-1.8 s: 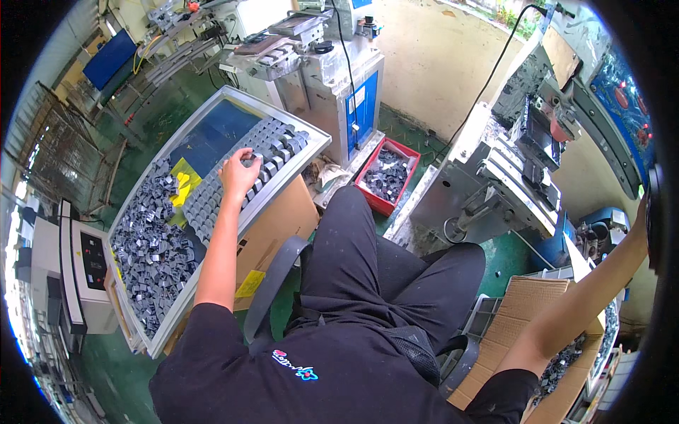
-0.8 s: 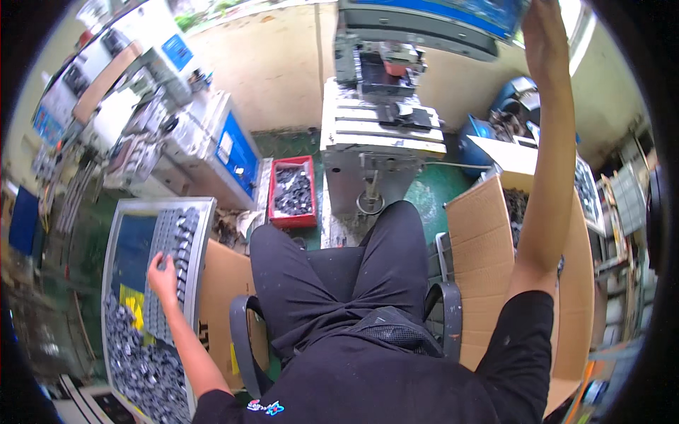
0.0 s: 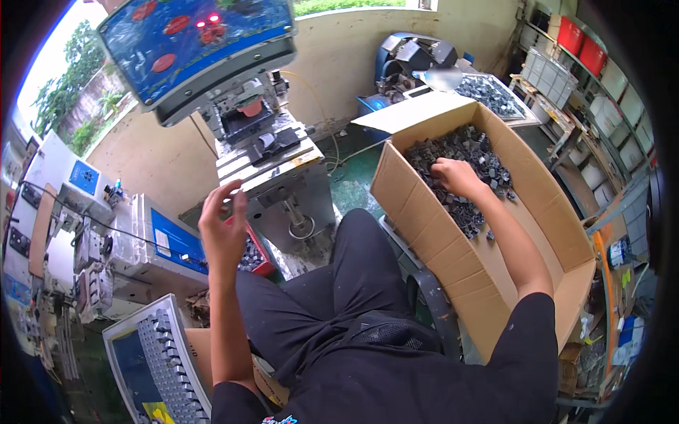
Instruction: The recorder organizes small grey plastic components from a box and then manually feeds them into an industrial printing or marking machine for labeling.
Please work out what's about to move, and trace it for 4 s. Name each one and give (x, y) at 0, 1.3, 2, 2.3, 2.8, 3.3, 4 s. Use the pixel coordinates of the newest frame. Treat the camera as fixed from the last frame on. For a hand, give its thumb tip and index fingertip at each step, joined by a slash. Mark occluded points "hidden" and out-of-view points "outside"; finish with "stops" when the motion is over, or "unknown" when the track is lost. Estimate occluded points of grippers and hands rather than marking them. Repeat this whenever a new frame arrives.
grey button cap with lock icon: (268, 141) (264, 145) (247, 147) (243, 261) (224, 327) (227, 344) (227, 352)
grey button cap with lock icon: hidden (291, 134) (270, 129) (263, 137) (280, 140) hidden hidden
left hand: (241, 194)/(238, 182) (279, 148)/(258, 137) (256, 153)/(240, 141) (251, 273)/(241, 238) (230, 343)/(228, 304) (233, 361)/(231, 320) (231, 369)/(233, 327)
right hand: (440, 183)/(437, 174) (298, 96)/(300, 94) (283, 126)/(286, 123) (274, 139)/(277, 133) (273, 135)/(279, 132) (273, 157)/(272, 135) (276, 162)/(274, 134)

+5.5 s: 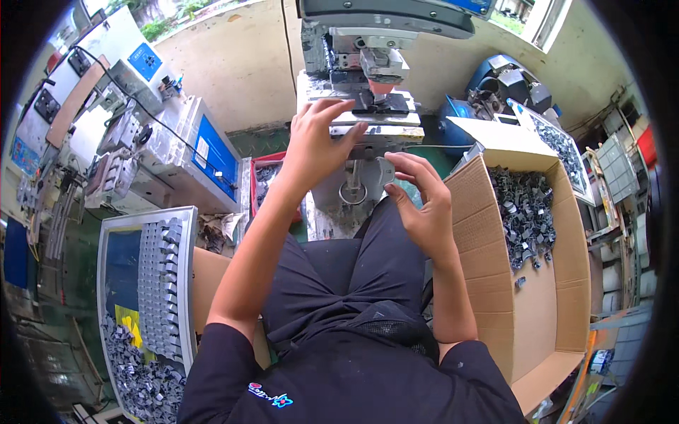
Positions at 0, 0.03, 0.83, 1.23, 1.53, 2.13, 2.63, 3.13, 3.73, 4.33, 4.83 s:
grey button cap with lock icon: (387, 171) (390, 167) (388, 93) (378, 92) (375, 94) (375, 93) (377, 94) (383, 97) stops
grey button cap with lock icon: (378, 102) (378, 102) (369, 89) (359, 84) (359, 83) (359, 84) (357, 83) (352, 82) (349, 88) stops
left hand: (362, 132)/(351, 105) (364, 122)/(352, 97) (372, 100)/(360, 85) (361, 92)/(350, 81) (362, 91)/(349, 81) (362, 90)/(349, 81) (360, 90)/(346, 79) (355, 89)/(344, 80) (351, 91)/(344, 81) (348, 88)/(342, 80) (355, 90)/(342, 83)
right hand: (389, 187)/(391, 158) (393, 182)/(394, 155) (398, 103)/(397, 86) (391, 102)/(386, 87) (390, 103)/(386, 90) (385, 102)/(390, 93) (383, 102)/(385, 89) (385, 107)/(404, 89) (415, 121)/(404, 105) (414, 125)/(405, 106) (415, 127)/(404, 107)

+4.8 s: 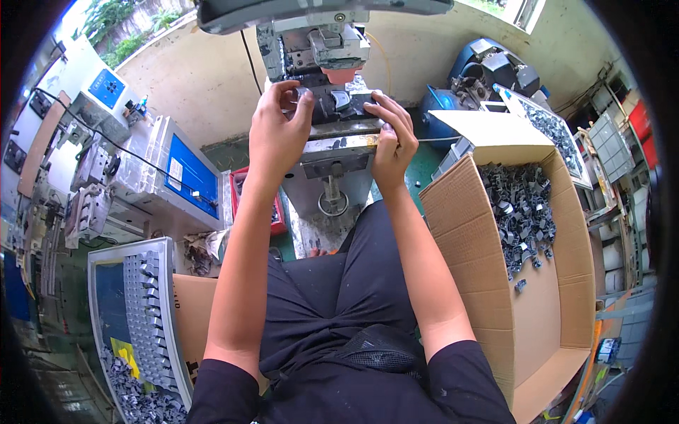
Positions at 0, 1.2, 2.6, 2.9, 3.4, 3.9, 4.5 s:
grey button cap with lock icon: (341, 101) (339, 103) (233, 355) (239, 350) (224, 320) (249, 270) hidden
grey button cap with lock icon: (300, 93) (306, 98) (242, 324) (243, 323) (255, 300) (249, 269) hidden
left hand: (310, 96)/(296, 89) (310, 116)/(292, 86) (237, 348)/(249, 294) (239, 348)/(250, 292) (263, 327)/(245, 277) (261, 284)/(241, 258) (220, 196)/(232, 210)
right hand: (387, 130)/(371, 107) (351, 112)/(352, 92) (264, 353)/(250, 331) (268, 348)/(246, 331) (263, 325)/(252, 288) (267, 282)/(255, 254) (310, 246)/(317, 246)

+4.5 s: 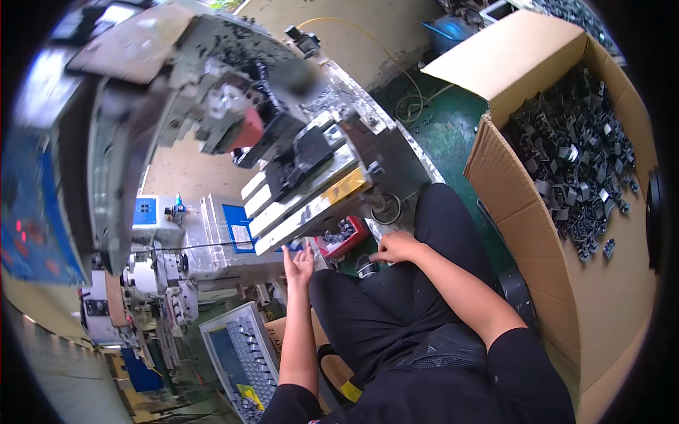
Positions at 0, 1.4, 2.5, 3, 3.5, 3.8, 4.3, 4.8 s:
left hand: (280, 245)/(301, 247) (391, 260)/(389, 265) (388, 255)/(386, 248) (396, 259)/(389, 253) (393, 265)/(390, 260) (391, 266)/(387, 266) (390, 261)/(387, 264) (315, 284)/(325, 275)
right hand: (375, 263)/(384, 258) (372, 254)/(383, 258) (192, 334)/(170, 308) (150, 309)/(104, 291) (371, 282)/(367, 278) (373, 260)/(374, 255) (373, 257)/(377, 255) (375, 243)/(379, 247)

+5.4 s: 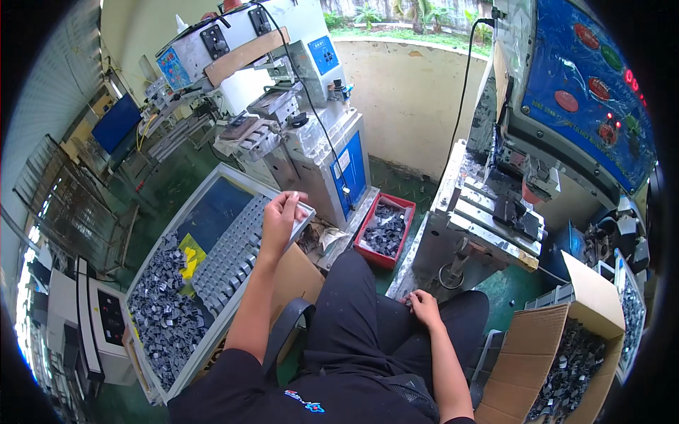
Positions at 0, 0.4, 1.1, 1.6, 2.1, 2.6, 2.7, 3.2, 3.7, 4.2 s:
stained whitish wiping sheet: (330, 238) (330, 238) (330, 238) (330, 238) (330, 238) (330, 238) (335, 238) (370, 209) (388, 258) (389, 272)
left hand: (299, 194)/(308, 201) (367, 290)/(361, 268) (375, 280)/(355, 250) (362, 255)/(345, 245) (357, 259)/(353, 265) (330, 242)/(324, 238) (332, 242)/(326, 239) (361, 210)/(363, 213) (386, 259)/(387, 254) (390, 270)/(391, 264)
right hand: (412, 294)/(410, 297) (407, 296)/(411, 299) (395, 313)/(401, 298) (388, 318)/(399, 300) (390, 298)/(400, 306) (390, 305)/(400, 309) (393, 306)/(402, 310) (388, 298)/(397, 304) (447, 275)/(464, 254) (556, 191)/(599, 168)

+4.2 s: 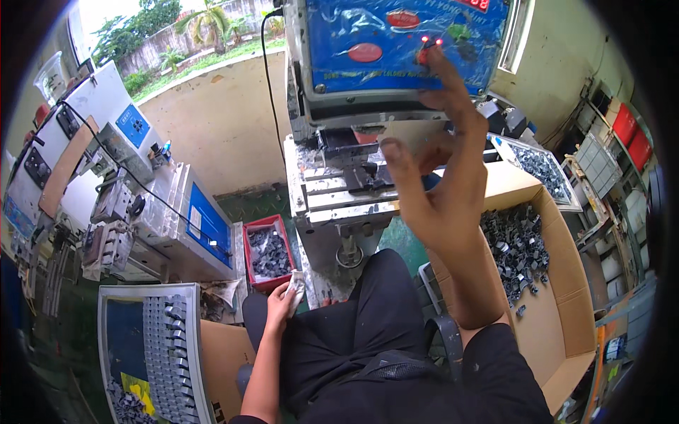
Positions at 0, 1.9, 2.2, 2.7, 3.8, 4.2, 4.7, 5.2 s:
stained whitish wiping sheet: (296, 289) (353, 283) (369, 246) (358, 183) (350, 185) (365, 210) (382, 222) (386, 232)
left hand: (295, 288)/(293, 282) (352, 289)/(350, 281) (375, 241)/(365, 234) (353, 171)/(346, 180) (346, 171)/(340, 168) (342, 194)/(338, 194) (356, 217)/(353, 206) (363, 235)/(363, 225)
right hand: (394, 144)/(433, 96) (416, 166)/(431, 125) (380, 230)/(384, 225) (397, 154)/(395, 158) (392, 173)/(380, 167) (410, 194)/(397, 196) (425, 204)/(416, 197) (418, 228)/(415, 211)

